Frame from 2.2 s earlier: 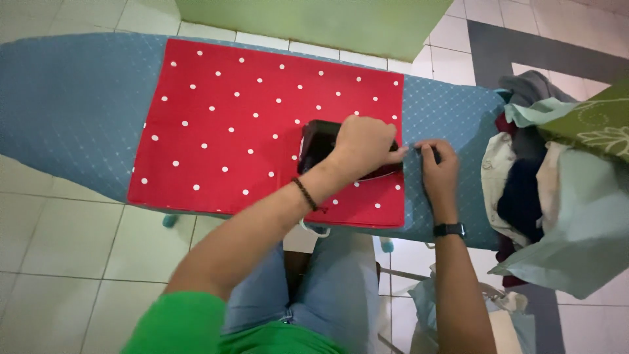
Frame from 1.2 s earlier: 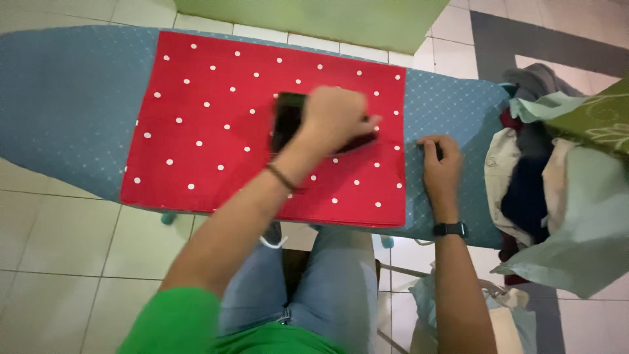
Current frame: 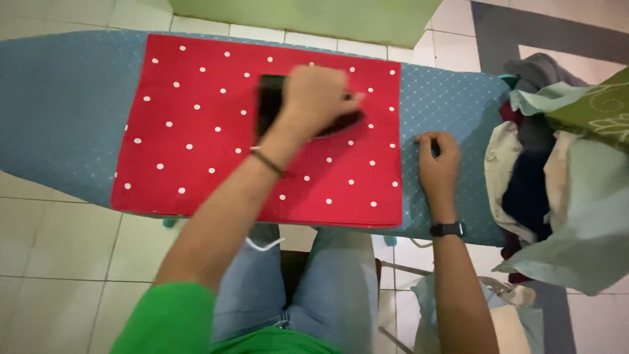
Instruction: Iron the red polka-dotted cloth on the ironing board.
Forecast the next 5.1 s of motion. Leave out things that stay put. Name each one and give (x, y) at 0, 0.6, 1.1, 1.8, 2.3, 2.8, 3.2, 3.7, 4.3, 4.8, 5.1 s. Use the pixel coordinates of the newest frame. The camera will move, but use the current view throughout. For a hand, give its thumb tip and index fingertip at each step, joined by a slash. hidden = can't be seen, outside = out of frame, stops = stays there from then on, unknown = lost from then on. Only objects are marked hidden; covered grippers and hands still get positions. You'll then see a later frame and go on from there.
black clothes iron: (307, 108) (211, 95) (253, 92) (218, 82) (220, 71) (341, 84) (167, 57) (304, 60) (237, 54) (206, 68) (337, 84)
left hand: (360, 96)/(334, 92) (266, 73)/(233, 77) (307, 70)/(271, 72) (271, 56)/(236, 56) (271, 44)/(233, 49) (402, 81)/(369, 74) (220, 32)/(180, 34) (359, 47)/(330, 42) (290, 39)/(257, 36) (256, 49)/(220, 50) (393, 75)/(364, 73)
right hand: (426, 139)/(418, 141) (400, 148)/(406, 141) (399, 146)/(403, 139) (401, 147)/(405, 140) (398, 148)/(403, 141) (398, 154)/(404, 145) (394, 153)/(401, 145) (387, 154)/(395, 144) (387, 151)/(392, 142) (382, 147)/(390, 139) (383, 149)/(388, 143)

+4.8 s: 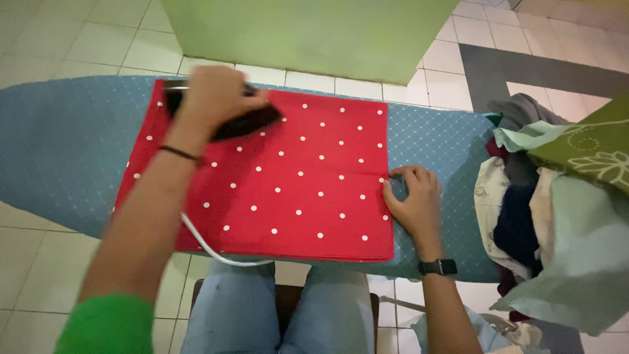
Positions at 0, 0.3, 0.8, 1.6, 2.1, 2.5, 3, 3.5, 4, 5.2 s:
black clothes iron: (221, 111) (340, 125) (213, 123) (340, 138) (193, 134) (244, 144) (320, 154) (187, 154) (327, 167) (329, 179)
left hand: (268, 94)/(234, 95) (392, 117)/(366, 115) (261, 110)/(235, 105) (393, 134)/(368, 128) (243, 119)/(213, 118) (295, 130)/(267, 128) (372, 148)/(351, 144) (237, 135)/(208, 137) (379, 165)/(355, 154) (384, 177)/(359, 171)
right hand: (384, 184)/(392, 175) (385, 185)/(390, 179) (386, 184)/(392, 178) (393, 178)/(397, 170) (391, 178)/(396, 174) (392, 175)/(397, 173) (411, 169)/(408, 167) (390, 177)/(392, 170) (398, 172)/(396, 168) (396, 172)/(397, 168)

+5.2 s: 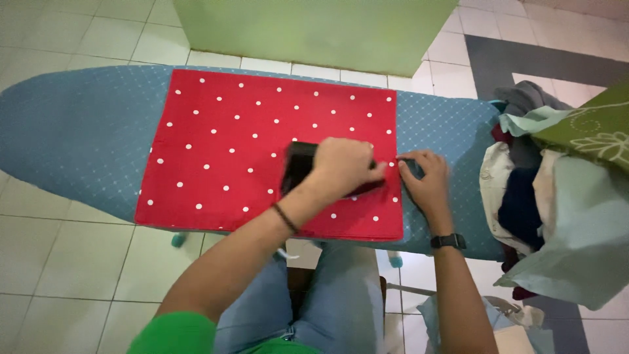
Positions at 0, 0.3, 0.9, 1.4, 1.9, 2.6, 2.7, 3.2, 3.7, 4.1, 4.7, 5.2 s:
black clothes iron: (330, 171) (308, 176) (232, 185) (322, 188) (203, 197) (298, 193) (262, 199) (230, 208) (338, 206) (234, 176) (320, 167) (261, 157)
left hand: (385, 169)/(360, 162) (359, 171)/(334, 164) (283, 170)/(255, 170) (378, 188)/(352, 180) (253, 188)/(224, 180) (351, 193)/(324, 185) (313, 193)/(285, 186) (282, 207)/(252, 198) (393, 204)/(368, 197) (283, 167)/(257, 158) (369, 156)/(346, 157) (310, 144)/(284, 145)
right hand: (397, 164)/(398, 160) (395, 166)/(396, 160) (395, 164)/(398, 160) (397, 166)/(399, 160) (394, 166)/(396, 161) (392, 163)/(394, 158) (391, 164)/(392, 159) (391, 168)/(393, 160) (396, 160)/(397, 158) (382, 219)/(395, 194) (379, 239)/(394, 220) (376, 227)/(389, 229)

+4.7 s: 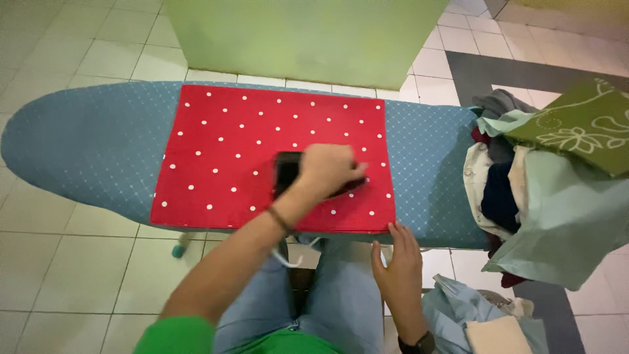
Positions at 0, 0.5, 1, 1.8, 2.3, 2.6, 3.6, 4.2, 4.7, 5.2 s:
black clothes iron: (317, 177) (260, 169) (225, 163) (242, 154) (228, 155) (323, 153) (247, 135) (291, 129) (194, 121) (316, 122)
left hand: (364, 165)/(342, 166) (307, 154)/(282, 156) (270, 141)/(241, 145) (287, 138)/(261, 137) (274, 134)/(245, 138) (375, 146)/(347, 142) (291, 114)/(263, 117) (336, 116)/(310, 114) (239, 98)/(209, 105) (362, 105)/(337, 107)
right hand: (377, 244)/(391, 225) (373, 232)/(386, 234) (372, 236)/(387, 238) (376, 242)/(390, 237) (376, 250)/(389, 241) (375, 251)/(390, 239) (371, 254)/(387, 241) stops

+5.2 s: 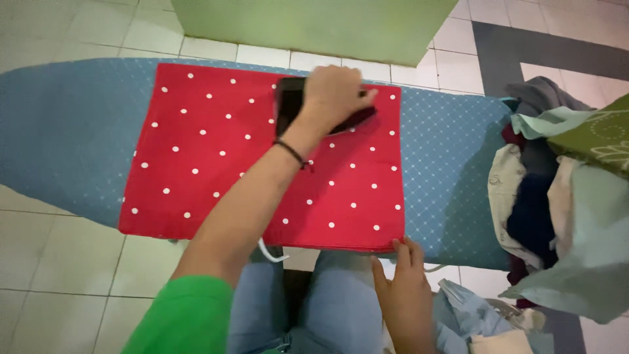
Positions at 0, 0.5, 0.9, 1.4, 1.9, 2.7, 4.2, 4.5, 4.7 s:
black clothes iron: (322, 107) (249, 95) (192, 92) (322, 96) (325, 145) (495, 147) (481, 156) stops
left hand: (375, 91)/(347, 92) (297, 71)/(262, 74) (235, 61)/(200, 74) (369, 78)/(337, 82) (361, 120)/(326, 119) (479, 150)/(466, 151) (457, 182)/(446, 151) (355, 189)/(353, 155) (259, 177)/(234, 154)
right hand: (374, 260)/(395, 245) (369, 261)/(391, 243) (369, 259)/(388, 243) (364, 264)/(384, 239) (367, 261)/(388, 234) (368, 250)/(378, 232) (351, 231)/(366, 187) (373, 220)/(400, 207) (377, 222)/(401, 211)

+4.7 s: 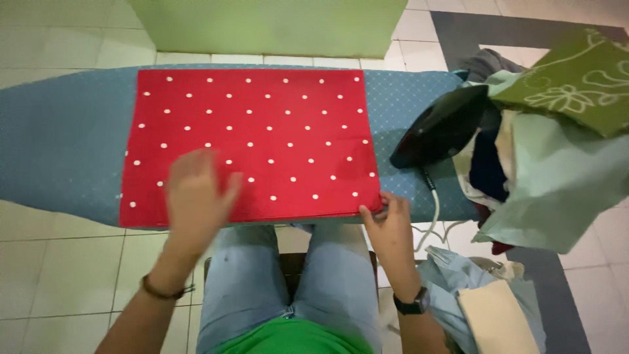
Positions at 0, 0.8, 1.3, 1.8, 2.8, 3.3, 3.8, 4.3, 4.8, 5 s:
red polka-dotted cloth: (251, 144) (250, 146) (248, 145) (253, 149) (274, 162) (312, 160) (310, 166) (302, 180) (291, 144) (298, 139)
left hand: (239, 179)/(212, 159) (136, 195)/(125, 194) (129, 195)/(114, 189) (141, 209)/(144, 218) (214, 163)/(201, 168) (393, 231)/(368, 223) (341, 103)/(335, 90) (298, 109)/(282, 103) (232, 127)/(208, 135) (269, 162)/(241, 120)
right hand: (360, 209)/(382, 196) (389, 191)/(393, 189) (393, 192)/(398, 186) (375, 201)/(388, 202) (375, 220)/(367, 225) (389, 229)/(373, 222) (364, 231)/(358, 228) (372, 228)/(369, 221) (313, 153)/(324, 122) (313, 169)/(330, 143)

